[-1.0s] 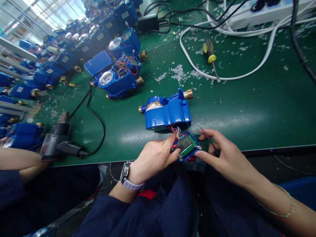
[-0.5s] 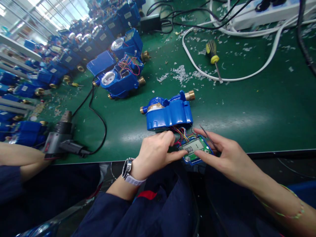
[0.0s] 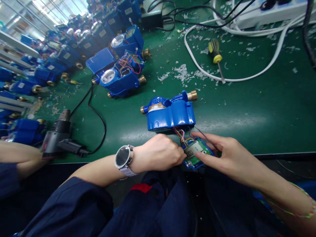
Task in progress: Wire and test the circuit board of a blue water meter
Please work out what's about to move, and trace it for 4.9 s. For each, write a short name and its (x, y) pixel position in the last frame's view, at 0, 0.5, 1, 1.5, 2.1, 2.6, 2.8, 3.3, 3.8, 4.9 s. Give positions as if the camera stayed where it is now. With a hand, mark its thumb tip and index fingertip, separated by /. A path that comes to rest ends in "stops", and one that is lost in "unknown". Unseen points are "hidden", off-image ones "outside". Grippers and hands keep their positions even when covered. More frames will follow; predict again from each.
LCD circuit board in blue holder: (197, 152) (199, 150) (199, 149) (194, 152) (185, 130) (183, 128) (183, 132) (184, 139) stops
blue water meter body: (170, 114) (170, 114) (170, 114) (170, 114) (169, 106) (169, 100) (169, 102) (168, 108) stops
green-handled screwdriver: (212, 145) (217, 138) (217, 140) (212, 145) (234, 139) (222, 173) (218, 171) (213, 168) (214, 170) (213, 171)
left hand: (182, 154)/(173, 158) (182, 140)/(169, 156) (173, 154)/(168, 161) (192, 177)/(201, 136) (189, 151)/(194, 117) (187, 149)/(189, 116) (187, 152)/(190, 121) (186, 165)/(195, 131) (187, 165)/(197, 128) (185, 166)/(195, 131)
right hand: (195, 152)/(187, 134) (199, 148)/(188, 132) (200, 147)/(189, 131) (198, 151)/(189, 127) (222, 131)/(217, 120) (220, 180)/(205, 163) (220, 177)/(207, 156) (226, 180)/(206, 162) (234, 184)/(206, 166) (237, 188)/(205, 168)

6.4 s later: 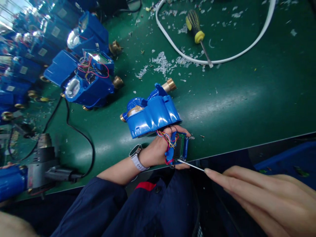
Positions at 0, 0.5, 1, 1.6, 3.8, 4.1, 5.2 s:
LCD circuit board in blue holder: (177, 148) (179, 150) (178, 151) (177, 150) (178, 144) (177, 143) (187, 155)
blue water meter body: (152, 114) (154, 117) (154, 117) (154, 117) (155, 114) (155, 113) (157, 120)
green-handled screwdriver: (216, 176) (217, 177) (218, 179) (214, 175) (207, 173) (205, 172) (208, 174)
left hand: (184, 159)/(184, 134) (188, 163)/(187, 137) (188, 164)/(188, 136) (186, 162)/(188, 136) (154, 142)/(172, 123) (153, 140)/(172, 123) (194, 196)/(192, 128)
right hand: (246, 193)/(207, 175) (253, 197)/(207, 173) (252, 196)/(207, 172) (237, 180)/(203, 171) (215, 178)/(192, 167) (214, 179)/(191, 167) unknown

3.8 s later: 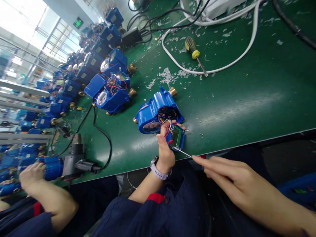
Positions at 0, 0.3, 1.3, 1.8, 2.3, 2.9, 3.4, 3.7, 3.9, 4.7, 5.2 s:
LCD circuit board in blue holder: (176, 137) (175, 136) (183, 145) (181, 145) (183, 145) (182, 147) (179, 144) (180, 144) (179, 144) (178, 144) (176, 141)
green-handled screwdriver: (201, 162) (200, 161) (203, 164) (205, 165) (206, 164) (200, 162) (197, 159) (200, 158) (198, 158) (198, 157) (196, 154)
left hand: (157, 133)/(173, 122) (155, 131)/(173, 122) (187, 176)/(188, 125) (190, 170)/(188, 127) (186, 173)/(192, 128) (188, 177)/(191, 136) (189, 170)/(187, 134) (190, 168)/(190, 135) (191, 162)/(189, 136) (190, 162)/(186, 137) (187, 165)/(182, 137)

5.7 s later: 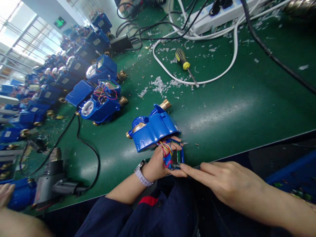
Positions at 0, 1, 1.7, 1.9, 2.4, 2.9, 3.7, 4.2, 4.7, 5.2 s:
LCD circuit board in blue holder: (174, 157) (175, 157) (180, 158) (180, 159) (179, 159) (173, 172) (174, 176) (169, 173) (167, 162) (165, 164)
blue water meter body: (153, 128) (153, 127) (153, 129) (154, 129) (153, 130) (151, 133) (148, 141) (151, 135) (154, 130) (155, 130)
green-handled screwdriver: (197, 169) (193, 168) (226, 154) (231, 145) (225, 174) (236, 150) (191, 160) (189, 169) (205, 170) (187, 169)
left hand: (186, 176)/(180, 150) (186, 186)/(178, 153) (185, 193)/(183, 141) (186, 194)/(184, 139) (184, 197)/(185, 140) (165, 198)/(178, 143) (157, 188)/(163, 161) (194, 184)/(156, 159) (181, 171)/(156, 150) (175, 171)/(155, 153)
right hand: (207, 172)/(179, 167) (196, 172)/(172, 165) (215, 141)/(198, 132) (219, 126)/(213, 128) (218, 169)/(203, 166) (218, 145)/(229, 157) (173, 167)/(182, 158) (175, 175)/(181, 164) (205, 174)/(197, 168) (193, 177)/(179, 168)

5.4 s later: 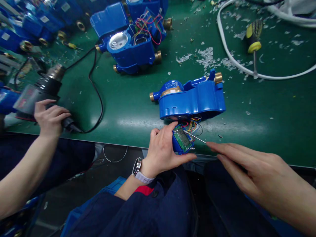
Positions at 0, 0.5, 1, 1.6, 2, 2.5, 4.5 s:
blue water meter body: (191, 101) (190, 101) (190, 102) (191, 103) (191, 104) (191, 104) (191, 108)
green-handled screwdriver: (217, 149) (217, 145) (217, 143) (216, 137) (216, 139) (214, 139) (211, 137)
left hand: (194, 156)/(178, 123) (191, 148)/(181, 125) (192, 148)/(181, 125) (191, 147)/(182, 125) (190, 147)/(182, 124) stops
right hand: (221, 157)/(204, 144) (237, 156)/(212, 143) (243, 156)/(212, 147) (236, 147)/(212, 144) (237, 152)/(208, 137) (240, 153)/(209, 137) (236, 147)/(204, 134)

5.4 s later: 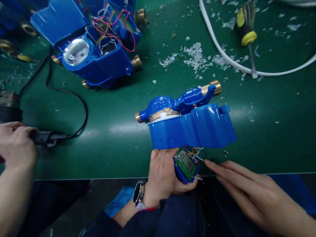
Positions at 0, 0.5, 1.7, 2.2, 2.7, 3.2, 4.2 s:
LCD circuit board in blue holder: (187, 165) (186, 165) (186, 165) (186, 162) (194, 167) (193, 164) (195, 167)
blue water meter body: (189, 124) (188, 124) (186, 121) (186, 120) (184, 119) stops
green-handled screwdriver: (215, 167) (216, 162) (211, 169) (210, 173) (225, 165) (216, 170) (222, 172)
left hand: (192, 172)/(181, 149) (190, 171)/(181, 149) (191, 172)/(181, 148) (194, 167)/(180, 147) (200, 174)/(189, 150) (202, 173)/(184, 149) (199, 174)/(192, 148)
right hand: (229, 176)/(206, 162) (229, 165)/(207, 159) (216, 170)/(191, 154) (210, 172)/(191, 155) (230, 164)/(199, 157) (226, 170)/(199, 154) (229, 169)/(202, 158)

